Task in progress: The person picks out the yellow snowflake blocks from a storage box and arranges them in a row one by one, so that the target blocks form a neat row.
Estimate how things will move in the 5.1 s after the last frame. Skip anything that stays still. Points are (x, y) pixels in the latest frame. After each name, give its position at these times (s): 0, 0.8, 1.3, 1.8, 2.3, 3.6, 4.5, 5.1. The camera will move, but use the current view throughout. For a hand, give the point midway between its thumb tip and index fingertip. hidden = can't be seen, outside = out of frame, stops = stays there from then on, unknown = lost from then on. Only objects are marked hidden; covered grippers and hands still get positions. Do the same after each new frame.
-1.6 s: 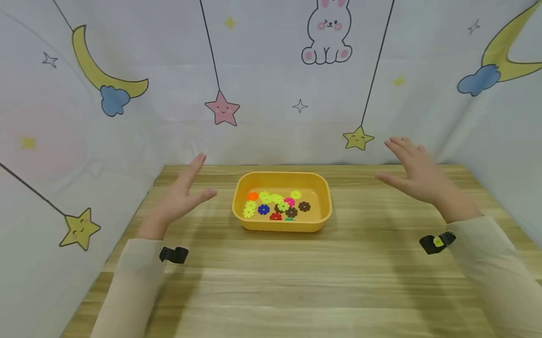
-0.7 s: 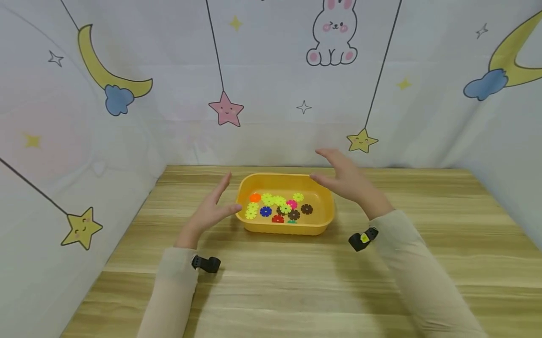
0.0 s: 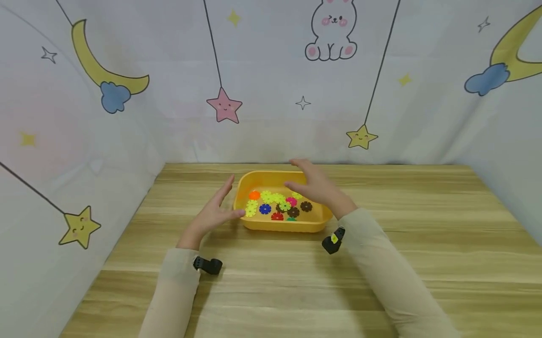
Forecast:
yellow snowflake block: (279, 199) (279, 199) (279, 199) (279, 199) (278, 198) (281, 193) (309, 172) (339, 172)
right hand: (282, 172) (274, 184) (275, 191) (273, 195) (273, 197) (275, 191) (304, 172) (334, 172)

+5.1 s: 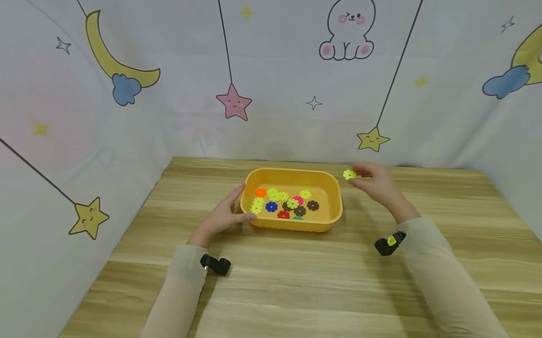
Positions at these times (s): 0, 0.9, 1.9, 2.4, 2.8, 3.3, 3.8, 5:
yellow snowflake block: (349, 175) (350, 192) (349, 196) stops
right hand: (343, 174) (345, 191) (344, 194) (344, 194) (344, 194) (342, 177) (321, 174) (289, 190)

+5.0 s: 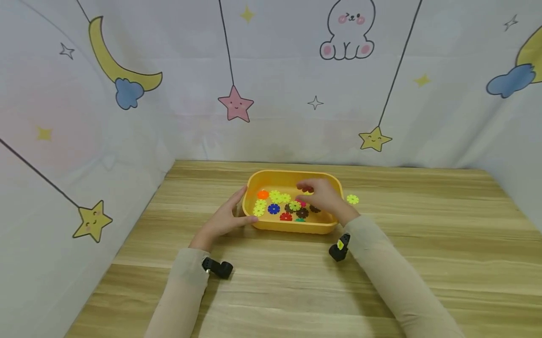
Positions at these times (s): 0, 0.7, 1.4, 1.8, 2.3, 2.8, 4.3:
yellow snowflake block: (295, 206) (292, 204) (293, 204) (293, 205) (293, 206) (293, 206) (320, 182)
right hand: (291, 191) (288, 201) (288, 203) (288, 204) (287, 204) (286, 206) (313, 182)

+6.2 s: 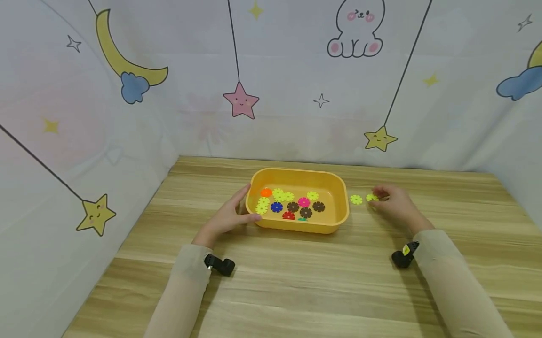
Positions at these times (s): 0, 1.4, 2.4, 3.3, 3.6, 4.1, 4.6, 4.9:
right hand: (364, 195) (346, 172) (306, 179) (303, 190) (303, 192) stops

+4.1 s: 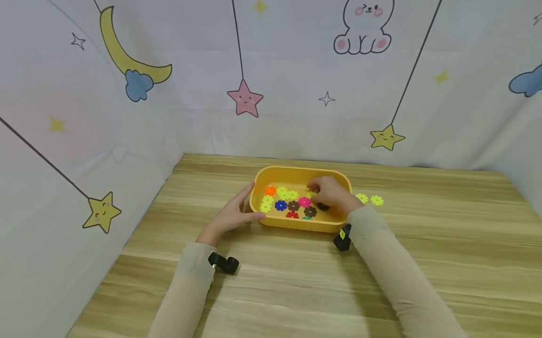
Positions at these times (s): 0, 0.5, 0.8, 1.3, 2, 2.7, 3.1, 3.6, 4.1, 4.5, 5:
yellow snowflake block: (311, 194) (310, 194) (311, 194) (310, 193) (310, 194) (315, 185) (328, 178) (356, 175) (384, 176) (396, 181) (399, 191)
right hand: (304, 193) (304, 192) (304, 194) (303, 193) (303, 193) (307, 184) (320, 180) (346, 176) (373, 176) (386, 179) (389, 188)

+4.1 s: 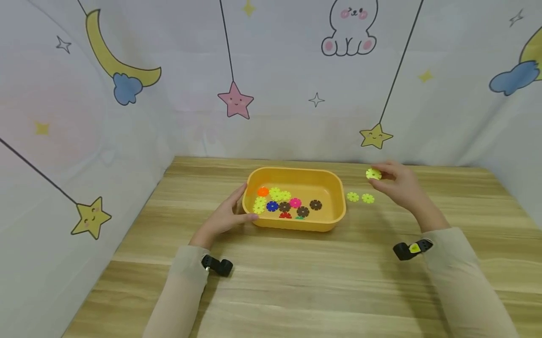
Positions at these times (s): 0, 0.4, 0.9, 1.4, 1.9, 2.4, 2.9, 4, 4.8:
yellow snowflake block: (373, 174) (385, 179) (388, 188) (387, 193) (384, 196) stops
right hand: (363, 174) (375, 177) (379, 186) (377, 191) (375, 193) (374, 195) (374, 197) (367, 176) (333, 167)

